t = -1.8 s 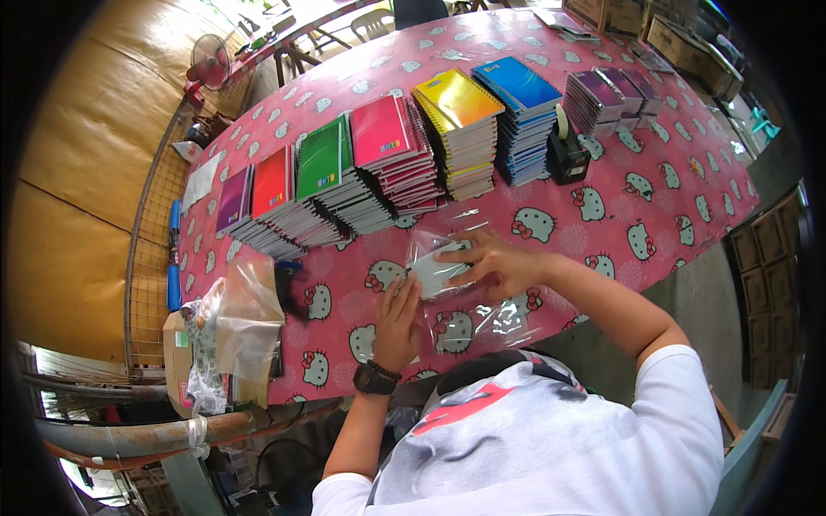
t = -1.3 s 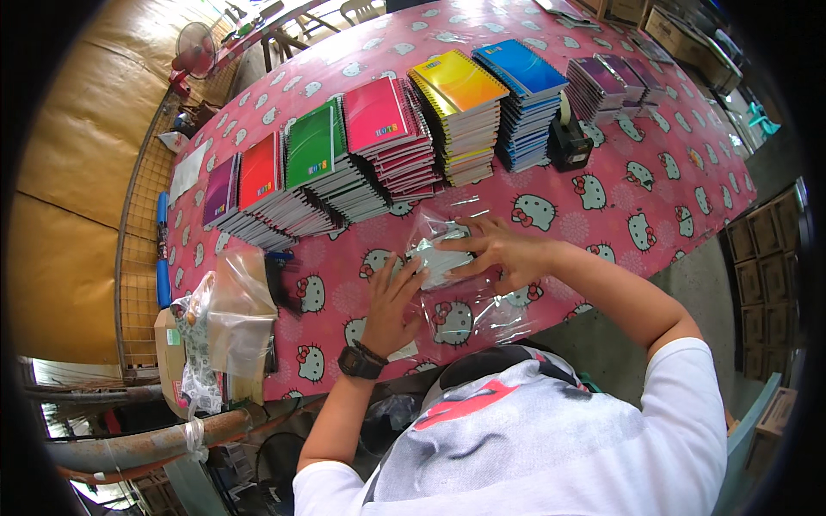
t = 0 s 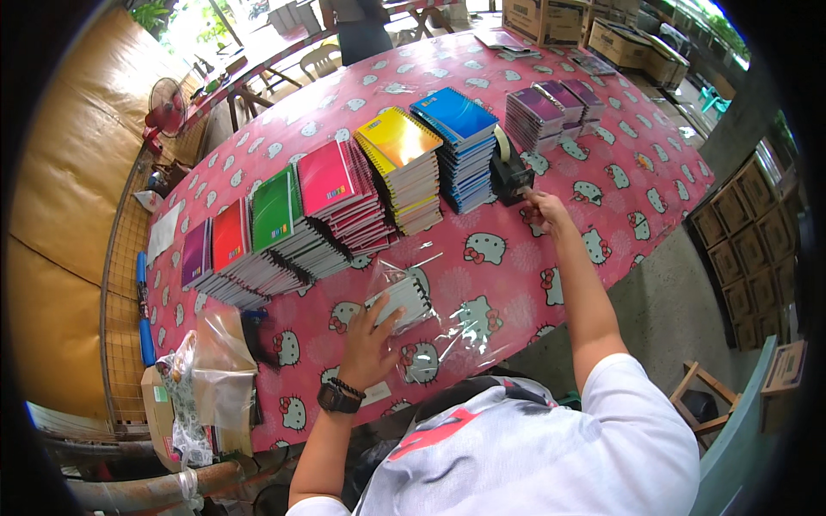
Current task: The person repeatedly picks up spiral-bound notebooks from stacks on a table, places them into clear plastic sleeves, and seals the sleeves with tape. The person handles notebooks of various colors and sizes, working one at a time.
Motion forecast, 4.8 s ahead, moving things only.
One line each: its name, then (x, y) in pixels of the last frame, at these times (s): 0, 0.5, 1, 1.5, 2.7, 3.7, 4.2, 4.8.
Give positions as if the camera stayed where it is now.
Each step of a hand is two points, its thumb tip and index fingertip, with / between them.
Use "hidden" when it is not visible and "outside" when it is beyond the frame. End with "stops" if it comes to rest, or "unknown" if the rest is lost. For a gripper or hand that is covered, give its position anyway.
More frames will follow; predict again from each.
left hand: (394, 351)/(402, 310) (398, 361)/(402, 311) (410, 330)/(401, 313) (375, 299)/(365, 291) (397, 321)/(391, 308) (431, 333)/(403, 302) (431, 332)/(407, 300) (431, 328)/(411, 282)
right hand: (518, 193)/(519, 199) (390, 304)/(406, 287) (431, 296)/(431, 283) (392, 278)/(395, 277) (408, 325)/(407, 310) (516, 165)/(519, 169) (484, 219)/(487, 222) (396, 299)/(405, 278)

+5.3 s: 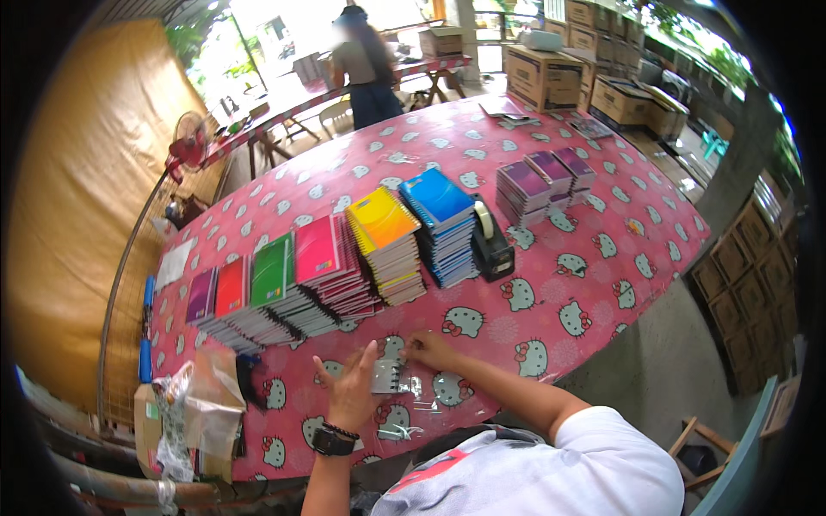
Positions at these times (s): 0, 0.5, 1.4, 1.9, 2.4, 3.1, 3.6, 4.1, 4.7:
plastic-wrapped bundle of small notebooks: (385, 374) (529, 293) (582, 223) stops
clear plastic sheet: (419, 406) (408, 400) (393, 392) (373, 398) (406, 408) stops
purple spiral notebook: (201, 295) (201, 295) (201, 295) (201, 295) (208, 288) (265, 416) (326, 414) (379, 404) hidden
red spiral notebook: (231, 286) (231, 286) (231, 286) (231, 286) (231, 286) (231, 282) (321, 380) (395, 385) hidden
green spiral notebook: (271, 270) (271, 270) (271, 270) (271, 270) (271, 270) (271, 270) (271, 270) (274, 275) (374, 398)
pink spiral notebook: (316, 248) (316, 248) (316, 248) (316, 248) (316, 248) (316, 248) (316, 248) (335, 246) (362, 346)
left hand: (392, 391)/(375, 344) (474, 335)/(450, 310) (370, 403)/(343, 387) (390, 418)/(362, 399) (349, 421)/(323, 403) (270, 416)/(268, 406) (317, 389)/(318, 374) (388, 388)/(382, 377) (374, 386)/(378, 374)
right hand: (406, 359)/(406, 346) (529, 325)/(549, 279) (406, 409)/(387, 389) (378, 382)/(361, 370) (218, 303)/(218, 296) (237, 315)/(225, 293) (332, 352)/(332, 329) (306, 282)/(297, 276) (375, 363)/(374, 353)

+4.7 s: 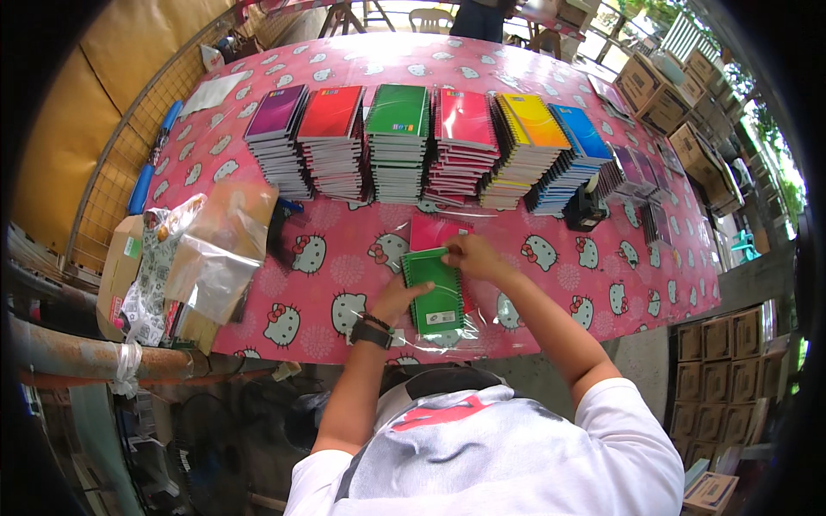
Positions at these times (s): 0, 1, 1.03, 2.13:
green spiral notebook: (434, 292) (433, 293) (432, 293) (437, 330)
pink spiral notebook: (436, 232) (483, 213) (478, 233) (435, 289)
right hand: (445, 254)/(445, 244) (492, 231)/(493, 212) (491, 242)/(489, 225) (481, 207)/(478, 190)

